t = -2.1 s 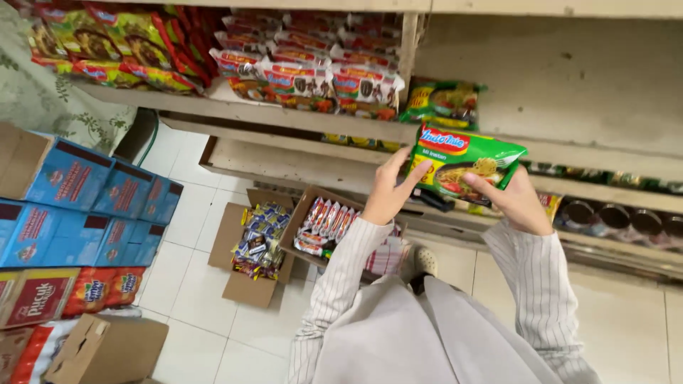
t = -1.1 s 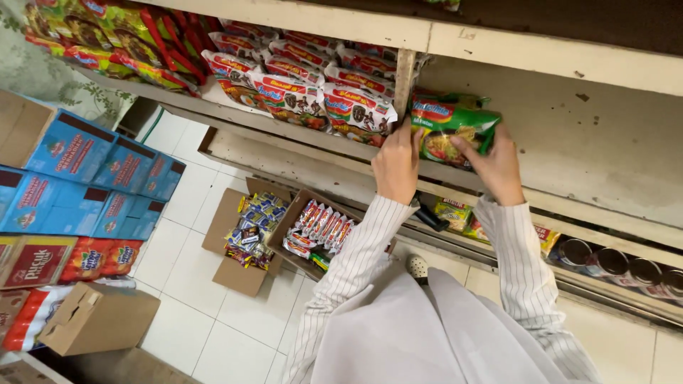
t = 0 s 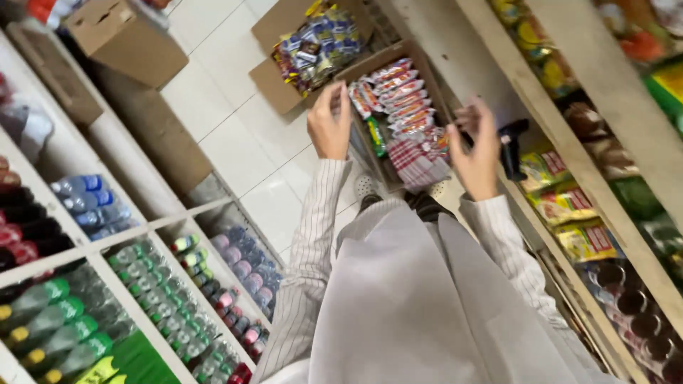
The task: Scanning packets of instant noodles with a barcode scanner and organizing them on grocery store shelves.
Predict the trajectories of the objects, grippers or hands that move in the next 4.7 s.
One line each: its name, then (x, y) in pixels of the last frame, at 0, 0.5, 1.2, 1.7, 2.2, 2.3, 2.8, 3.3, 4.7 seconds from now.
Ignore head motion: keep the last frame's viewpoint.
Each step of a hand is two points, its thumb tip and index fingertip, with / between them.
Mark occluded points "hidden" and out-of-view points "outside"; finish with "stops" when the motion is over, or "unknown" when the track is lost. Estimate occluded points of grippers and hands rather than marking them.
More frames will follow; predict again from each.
green Indomie Soto Mie packet: (376, 137) (380, 142) (381, 101) (354, 121) (319, 125) (314, 128) (322, 178) (316, 182) (382, 219)
red and white checked cloth: (417, 165) (417, 165) (417, 165) (417, 165) (397, 133) (396, 133) (390, 152) (404, 136) (427, 152)
left hand: (344, 90)/(341, 82) (375, 128)/(377, 128) (355, 96)/(358, 92) (354, 107)/(373, 109) (280, 96)/(323, 77) (276, 100)/(319, 79) (287, 150)/(326, 133) (279, 158)/(316, 134) (377, 205)/(431, 165)
right hand: (452, 127)/(472, 99) (379, 153)/(386, 135) (402, 115)/(406, 112) (387, 78)/(382, 77) (387, 159)/(399, 150) (388, 158)/(400, 150) (385, 151)/(399, 144) (427, 133)/(425, 126) (396, 218)/(428, 152)

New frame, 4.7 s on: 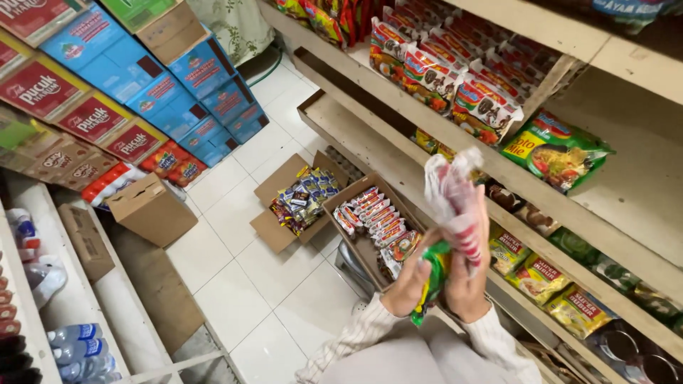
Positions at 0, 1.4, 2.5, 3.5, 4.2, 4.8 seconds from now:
green Indomie Soto Mie packet: (430, 279) (405, 236) (411, 265) (423, 270) (304, 264) (321, 249)
red and white checked cloth: (455, 203) (459, 226) (444, 216) (450, 236) (439, 265) (391, 261)
left hand: (425, 263)/(449, 236) (375, 227)/(398, 195) (404, 247)/(425, 225) (430, 286)/(436, 262) (283, 254)/(294, 232) (300, 228)/(322, 224)
right hand: (449, 255)/(451, 211) (463, 250)/(459, 227) (431, 246)/(452, 205) (457, 254)/(446, 237) (448, 259)/(439, 256) (373, 282)/(384, 265)

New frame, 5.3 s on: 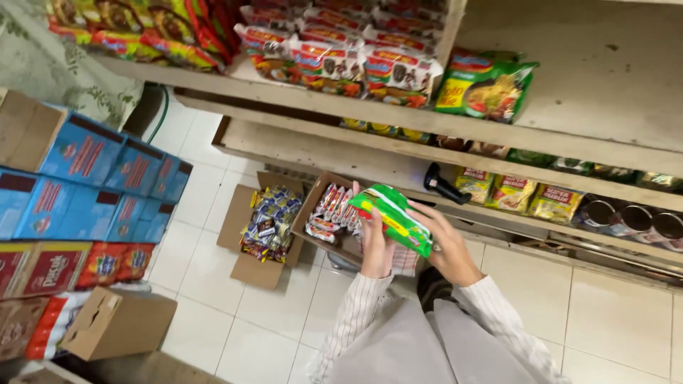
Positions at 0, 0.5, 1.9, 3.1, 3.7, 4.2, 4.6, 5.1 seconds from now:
green Indomie Soto Mie packet: (393, 219) (479, 118) (464, 92) (476, 91) (483, 109) stops
white Indomie Mi Goreng packet: (319, 231) (319, 231) (319, 231) (319, 231) (319, 231) (319, 231) (319, 231) (324, 273)
left hand: (369, 209)/(355, 186) (461, 126)/(438, 103) (443, 91)/(428, 88) (500, 98)/(481, 55) (440, 169)/(433, 158) (339, 298)/(338, 299) (311, 257)/(312, 254) (323, 265)/(322, 264)
right hand: (415, 245)/(409, 211) (507, 131)/(519, 104) (485, 97)/(504, 78) (527, 35)/(533, 30) (551, 119)/(560, 95) (426, 253)/(430, 252) (358, 264)/(359, 260) (330, 279)/(334, 276)

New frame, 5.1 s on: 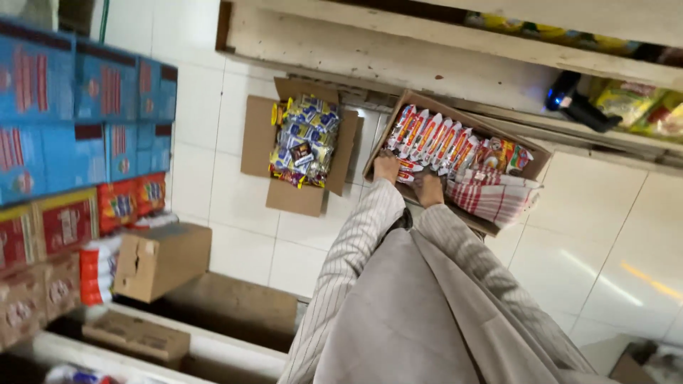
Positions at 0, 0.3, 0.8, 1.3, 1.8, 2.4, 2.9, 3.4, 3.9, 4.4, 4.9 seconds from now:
red and white checked cloth: (493, 196) (493, 196) (493, 196) (493, 196) (480, 160) (490, 114) (418, 149) (493, 158) (474, 198) (432, 242) (404, 248)
white Indomie Mi Goreng packet: (403, 175) (402, 161) (422, 166) (474, 129) (431, 138) (444, 172) (407, 175) (415, 267) (401, 252) (416, 283) (398, 303)
left hand: (392, 159)/(388, 156) (386, 154)/(386, 156) (381, 138)/(399, 139) (400, 120)/(438, 125) (397, 122)/(430, 106) (391, 189)/(464, 108) (402, 269)/(455, 140) (388, 327)/(436, 206) (366, 302)/(414, 198) (353, 368)/(417, 243) outside/(444, 262)
right hand: (411, 181)/(415, 177) (409, 169)/(411, 163) (452, 147)/(448, 146) (495, 121)/(497, 119) (502, 149)/(510, 136) (512, 125)/(515, 117) (421, 257)/(433, 238) (464, 287)/(503, 226) (450, 366)/(509, 265) (386, 314)/(461, 334) (397, 339)/(423, 332)

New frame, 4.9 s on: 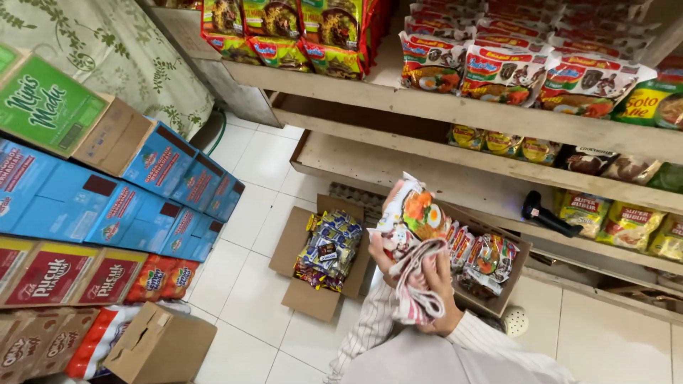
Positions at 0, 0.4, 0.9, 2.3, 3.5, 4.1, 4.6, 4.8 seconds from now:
red and white checked cloth: (418, 279) (472, 193) (465, 250) (440, 233) (449, 253) (484, 249) (479, 273) (505, 281)
white Indomie Mi Goreng packet: (411, 219) (430, 233) (430, 213) (427, 209) (418, 221) (435, 250) (408, 283) (402, 281)
left hand: (400, 235)/(432, 189) (395, 230)/(434, 194) (381, 203)/(391, 182) (427, 231)/(439, 208) (404, 255)/(409, 198) (428, 266)/(417, 242) (401, 290)/(395, 281) (395, 288)/(388, 280)
right hand: (412, 303)/(427, 258) (478, 196)/(471, 174) (472, 212)/(450, 197) (422, 261)/(429, 226) (447, 230)/(419, 220) (457, 254)/(466, 253) (475, 274)/(479, 276) (509, 288)/(516, 285)

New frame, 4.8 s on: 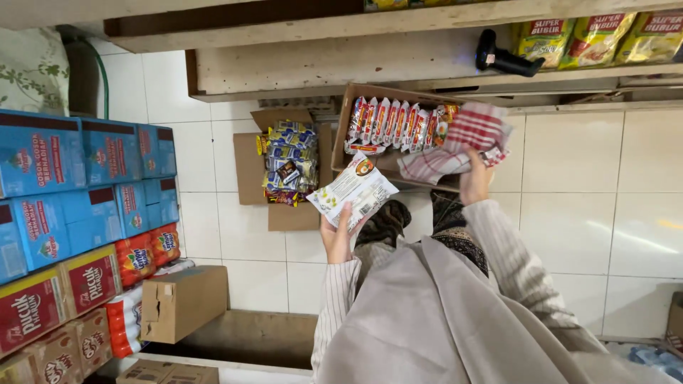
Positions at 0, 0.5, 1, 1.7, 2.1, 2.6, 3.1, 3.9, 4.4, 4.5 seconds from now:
red and white checked cloth: (461, 142) (464, 164) (454, 158) (430, 160) stops
white Indomie Mi Goreng packet: (353, 192) (350, 188) (344, 177) (369, 139) (466, 148) (506, 195) (538, 206) outside outside outside
left hand: (347, 205)/(339, 195) (346, 202)/(336, 190) (337, 193)/(330, 182) (341, 167)/(340, 140) (431, 178)/(410, 145) (499, 208)/(487, 178) (518, 223)/(509, 195) outside outside outside
right hand: (466, 147)/(473, 139) (493, 178)/(518, 174) (458, 165)/(490, 152) (451, 132)/(420, 131) (461, 177)/(466, 147) (538, 228)/(535, 227) (567, 238)/(598, 139) outside outside outside

